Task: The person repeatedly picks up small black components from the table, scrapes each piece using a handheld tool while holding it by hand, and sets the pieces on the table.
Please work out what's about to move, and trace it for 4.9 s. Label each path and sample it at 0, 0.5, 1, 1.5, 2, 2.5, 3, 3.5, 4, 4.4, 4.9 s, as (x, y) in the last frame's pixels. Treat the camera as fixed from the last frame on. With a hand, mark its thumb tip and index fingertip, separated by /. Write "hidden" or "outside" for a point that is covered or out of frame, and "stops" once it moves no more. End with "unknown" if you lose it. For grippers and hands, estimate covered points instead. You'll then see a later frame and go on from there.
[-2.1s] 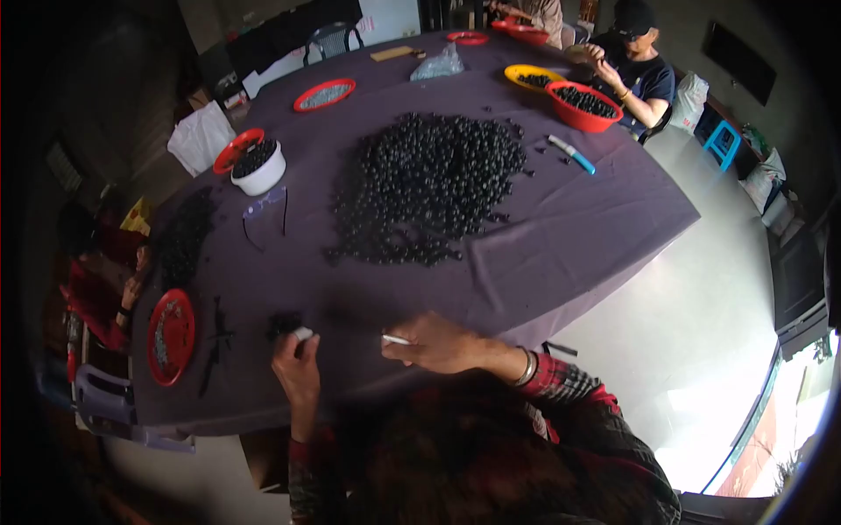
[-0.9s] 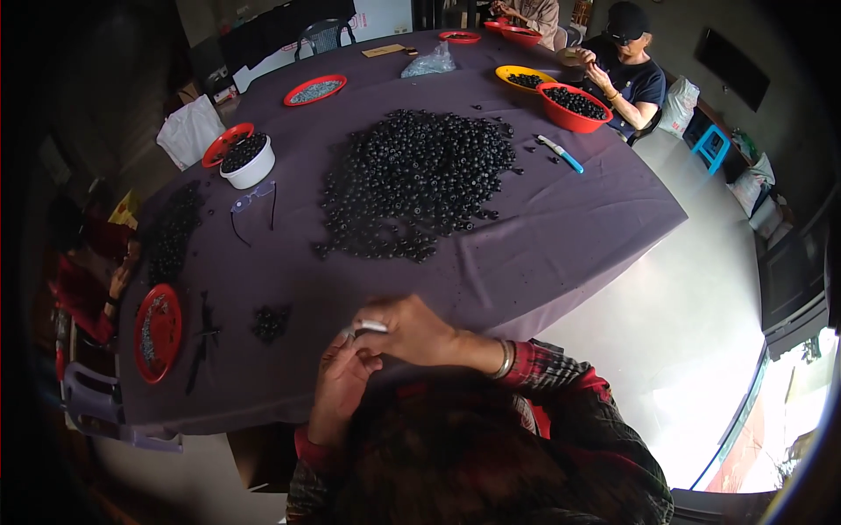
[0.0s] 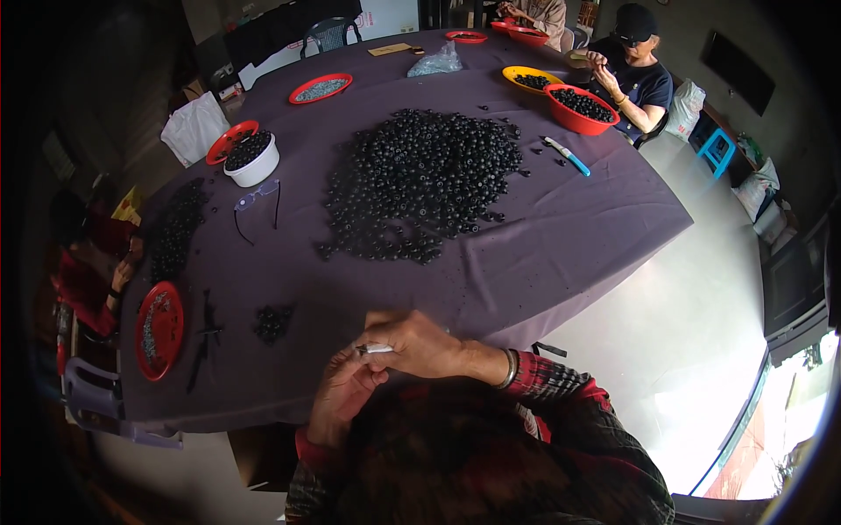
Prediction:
blue-handled knife with white-taped blade: (381, 349) (382, 345) (383, 342) (389, 338) (387, 340) (398, 336) (415, 316) (376, 352) (374, 348) (374, 347) (381, 314)
left hand: (362, 352)/(368, 346) (371, 352)/(369, 347) (368, 352)/(366, 344) (371, 359)/(372, 348) (367, 354)/(366, 344) (370, 352)/(374, 338) (362, 352)/(361, 347) (349, 346)/(351, 340) (348, 344)/(352, 338) (350, 344)/(355, 340) (355, 347)/(358, 343)
right hand: (374, 361)/(366, 351) (374, 358)/(380, 353) (377, 356)/(380, 351) (377, 365)/(379, 356) (375, 360)/(375, 350) (379, 360)/(377, 351) (386, 330)/(397, 330) (376, 362)/(376, 347) (374, 351)/(373, 341) (375, 350)/(372, 340) (381, 319)/(384, 313)

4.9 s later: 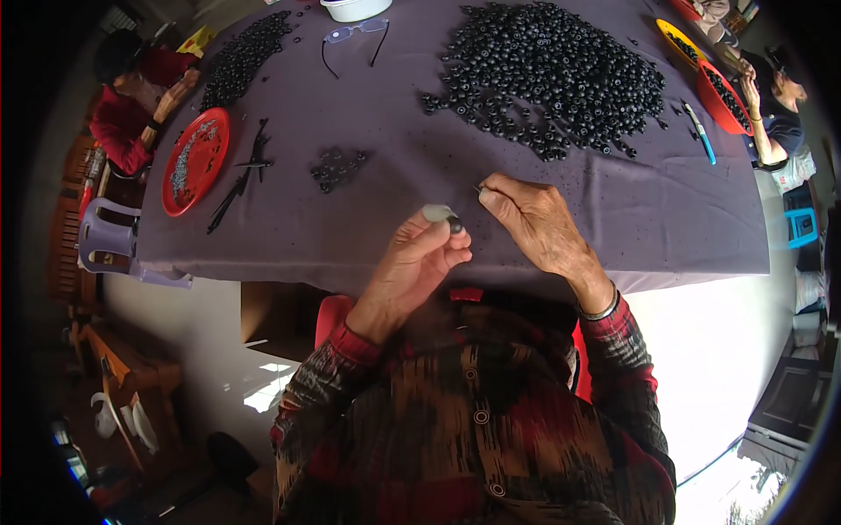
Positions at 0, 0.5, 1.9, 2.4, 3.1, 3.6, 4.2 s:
blue-handled knife with white-taped blade: (485, 193) (493, 227) (443, 228) (448, 227) (445, 231) (450, 230) (435, 246)
small black plastic component: (455, 224) hidden hidden hidden (423, 210) (426, 213) (417, 226)
left hand: (441, 221)/(447, 218) (454, 235)/(465, 214) (418, 215)/(433, 202) (417, 216)/(432, 203) (413, 207)/(426, 202) (423, 219)/(433, 203) (419, 219)/(430, 211)
right hand: (485, 199)/(486, 193) (461, 246)/(458, 235) (448, 235)/(439, 213) (450, 235)/(444, 221) (449, 231)/(446, 213) (455, 235)/(440, 206) (449, 247)/(435, 226)

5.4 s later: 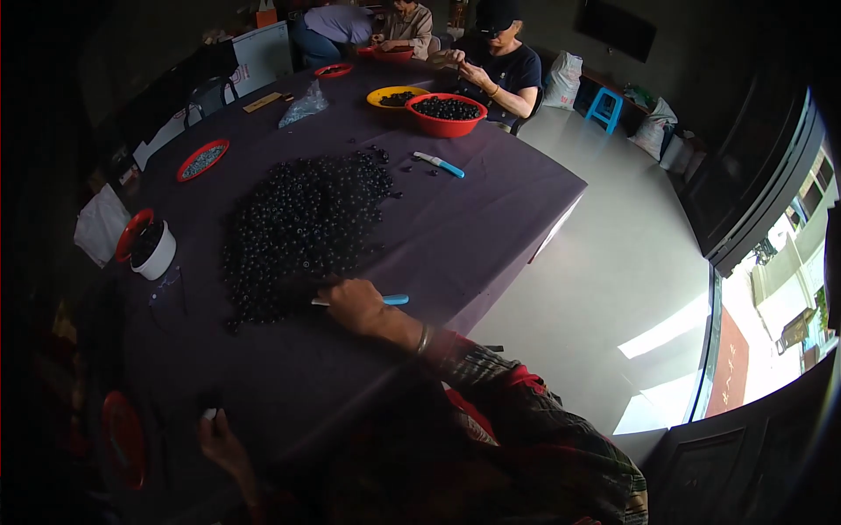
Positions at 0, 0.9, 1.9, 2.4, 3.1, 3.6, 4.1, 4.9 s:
blue-handled knife with white-taped blade: (326, 302) (278, 398) (295, 402) (297, 414) (310, 423) (290, 410) (290, 410) (287, 386)
small black plastic component: hidden hidden (281, 410) (280, 415) (269, 402) (276, 407) (277, 409) (299, 399)
left hand: (218, 411)/(212, 411) (271, 408)/(280, 402) (280, 412)/(287, 404) (276, 410)/(283, 400) (263, 407)/(265, 392) (264, 412)/(267, 395) (267, 412)/(271, 401) (292, 407)/(290, 393)
right hand: (329, 308)/(324, 295) (286, 408)/(275, 400) (296, 417)/(285, 408) (297, 410)/(279, 406) (302, 413)/(272, 399) (293, 416)/(279, 399) (294, 414)/(279, 401) (288, 383)/(288, 378)

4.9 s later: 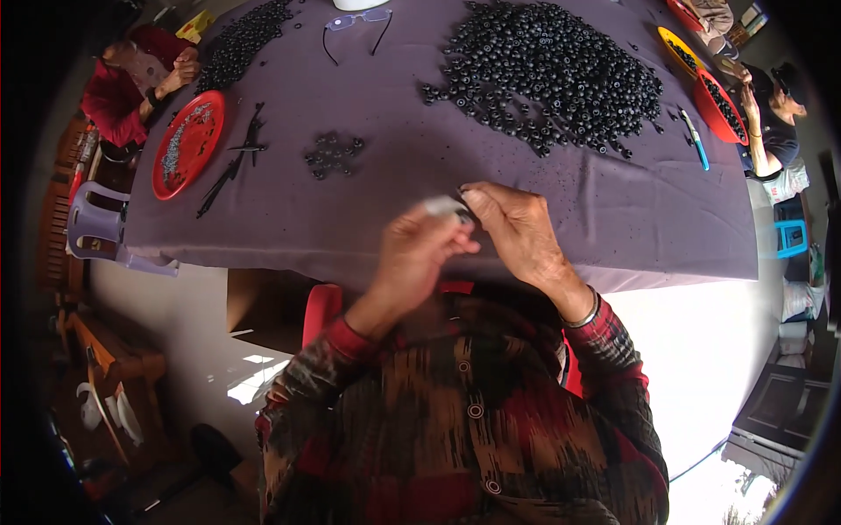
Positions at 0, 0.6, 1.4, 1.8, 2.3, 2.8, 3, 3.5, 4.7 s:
blue-handled knife with white-taped blade: (465, 194) (496, 214) (554, 169) (545, 146) (494, 225) (482, 239) (474, 255) (473, 223) (462, 227)
small black plastic component: hidden hidden hidden hidden (472, 220) (456, 213) (452, 210) (443, 210) (446, 219)
left hand: (447, 219)/(457, 204) (455, 222)/(470, 196) (382, 193)/(384, 184) (347, 174)/(342, 166) (459, 221)/(472, 219) (446, 212)/(457, 205) (440, 208)/(455, 201) (427, 206)/(447, 197) (429, 214)/(441, 205)
right hand: (473, 193)/(470, 187) (467, 227)/(456, 226) (543, 178)/(551, 173) (536, 154)/(550, 149) (475, 228)/(477, 210) (471, 228)/(462, 208) (471, 232)/(461, 212) (468, 233)/(469, 207) (461, 234)/(460, 218)

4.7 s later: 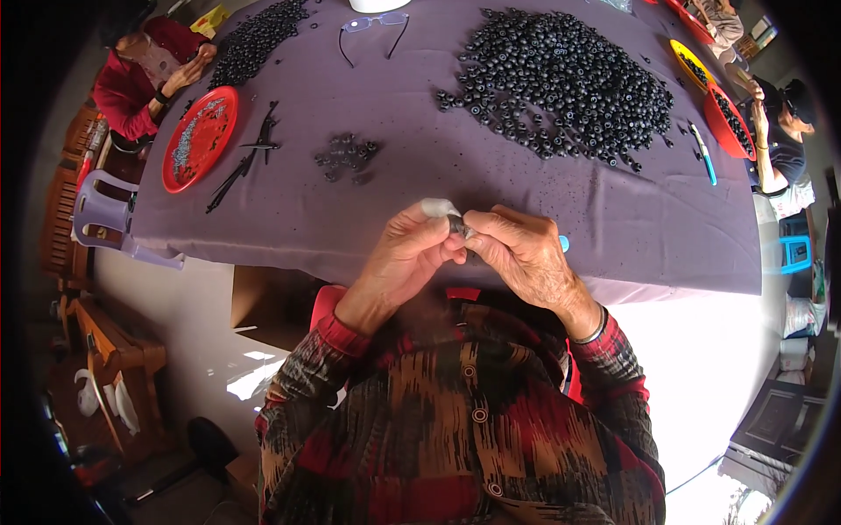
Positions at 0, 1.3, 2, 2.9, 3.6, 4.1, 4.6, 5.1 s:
blue-handled knife with white-taped blade: (472, 234) (487, 216) (555, 147) (511, 231) (502, 230) (489, 228) (477, 261) (472, 235)
left hand: (439, 219)/(451, 210) (452, 226)/(466, 207) (379, 187)/(376, 182) (451, 219)/(464, 210) (459, 230)/(471, 216) (456, 231)/(464, 217) (444, 214)/(450, 199) (437, 216)/(446, 206)
right hand: (471, 240)/(470, 224) (456, 233)/(456, 229) (549, 154)/(558, 150) (472, 233)/(466, 214) (470, 242)/(472, 231) (464, 235)/(461, 224) (473, 242)/(466, 220) (475, 243)/(474, 221)

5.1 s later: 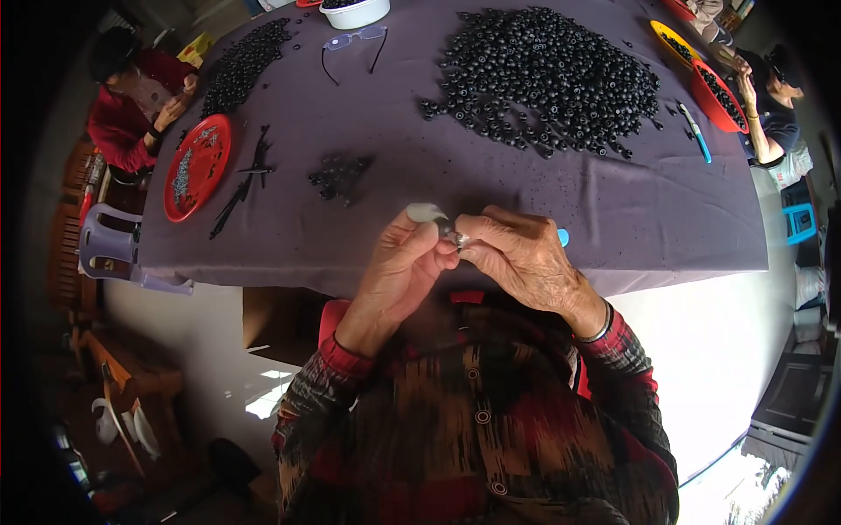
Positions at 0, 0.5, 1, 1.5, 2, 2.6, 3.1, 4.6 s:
blue-handled knife with white-taped blade: (464, 240) (466, 240) (505, 197) (490, 227) (490, 213) (552, 150) (494, 240) (464, 237)
left hand: (429, 224)/(437, 214) (431, 226)/(441, 217) (433, 222)/(441, 217) (449, 231)/(453, 221) (448, 243)/(451, 220) (349, 193)/(342, 190) (445, 231)/(463, 225) (432, 221)/(444, 214)
right hand: (468, 248)/(465, 226) (467, 250)/(466, 227) (492, 210)/(488, 201) (459, 243)/(454, 235) (483, 219)/(483, 216) (548, 159)/(551, 150) (464, 245)/(462, 227) (467, 240)/(465, 228)

